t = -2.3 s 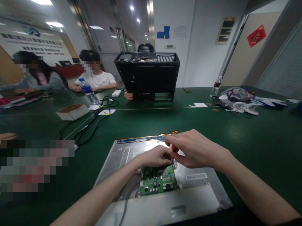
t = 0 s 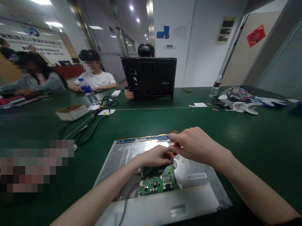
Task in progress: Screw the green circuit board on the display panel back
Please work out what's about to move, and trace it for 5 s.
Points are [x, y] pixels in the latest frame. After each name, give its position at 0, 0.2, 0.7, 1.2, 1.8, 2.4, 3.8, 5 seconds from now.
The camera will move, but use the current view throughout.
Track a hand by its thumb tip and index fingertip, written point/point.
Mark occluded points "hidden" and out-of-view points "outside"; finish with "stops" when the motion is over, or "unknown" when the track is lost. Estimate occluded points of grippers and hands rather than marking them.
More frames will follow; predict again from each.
right hand: [169, 146]/[176, 146] [174, 149]/[174, 147] [171, 147]/[175, 148] [168, 152]/[174, 147] [171, 150]/[173, 146] [173, 150]/[173, 147] [170, 148]/[174, 146] [175, 151]/[173, 147]

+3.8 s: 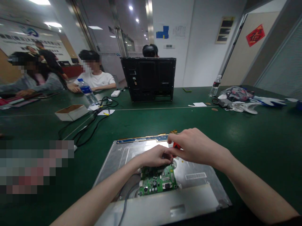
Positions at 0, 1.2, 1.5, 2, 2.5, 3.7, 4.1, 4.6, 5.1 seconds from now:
right hand: [169, 148]/[173, 146] [174, 150]/[173, 147] [171, 148]/[175, 148] [170, 148]/[175, 148] [171, 147]/[174, 147] [174, 149]/[172, 146] [176, 148]/[175, 147] [173, 149]/[172, 145] [173, 147]/[174, 147]

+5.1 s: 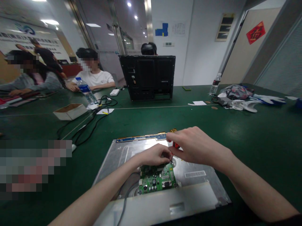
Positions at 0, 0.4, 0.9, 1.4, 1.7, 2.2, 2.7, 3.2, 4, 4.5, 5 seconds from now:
right hand: [173, 146]/[173, 146] [168, 148]/[173, 146] [169, 149]/[174, 147] [176, 150]/[172, 147] [171, 149]/[175, 146] [171, 150]/[174, 146] [175, 149]/[173, 146] [173, 151]/[174, 144] [172, 153]/[172, 146] [169, 153]/[174, 144] [173, 145]/[174, 142]

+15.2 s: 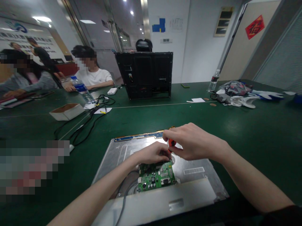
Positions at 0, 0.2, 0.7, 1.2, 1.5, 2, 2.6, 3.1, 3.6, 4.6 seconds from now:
orange and black screwdriver: [171, 144] [171, 143] [172, 143] [171, 143] [174, 140] [180, 128] [191, 137] [189, 146] [189, 146] [192, 147]
left hand: [169, 161]/[169, 162] [169, 161]/[170, 161] [170, 161]/[169, 162] [170, 162]/[170, 162] [169, 162]/[171, 160] [143, 143]/[144, 143] [144, 155]/[146, 158] [171, 185]/[177, 188] stops
right hand: [172, 147]/[170, 144] [172, 146]/[170, 143] [170, 146]/[170, 143] [171, 146]/[170, 142] [174, 141]/[173, 137] [183, 132]/[183, 125] [196, 134]/[200, 131] [195, 145]/[197, 140] [196, 144]/[198, 141] [197, 145]/[199, 139]

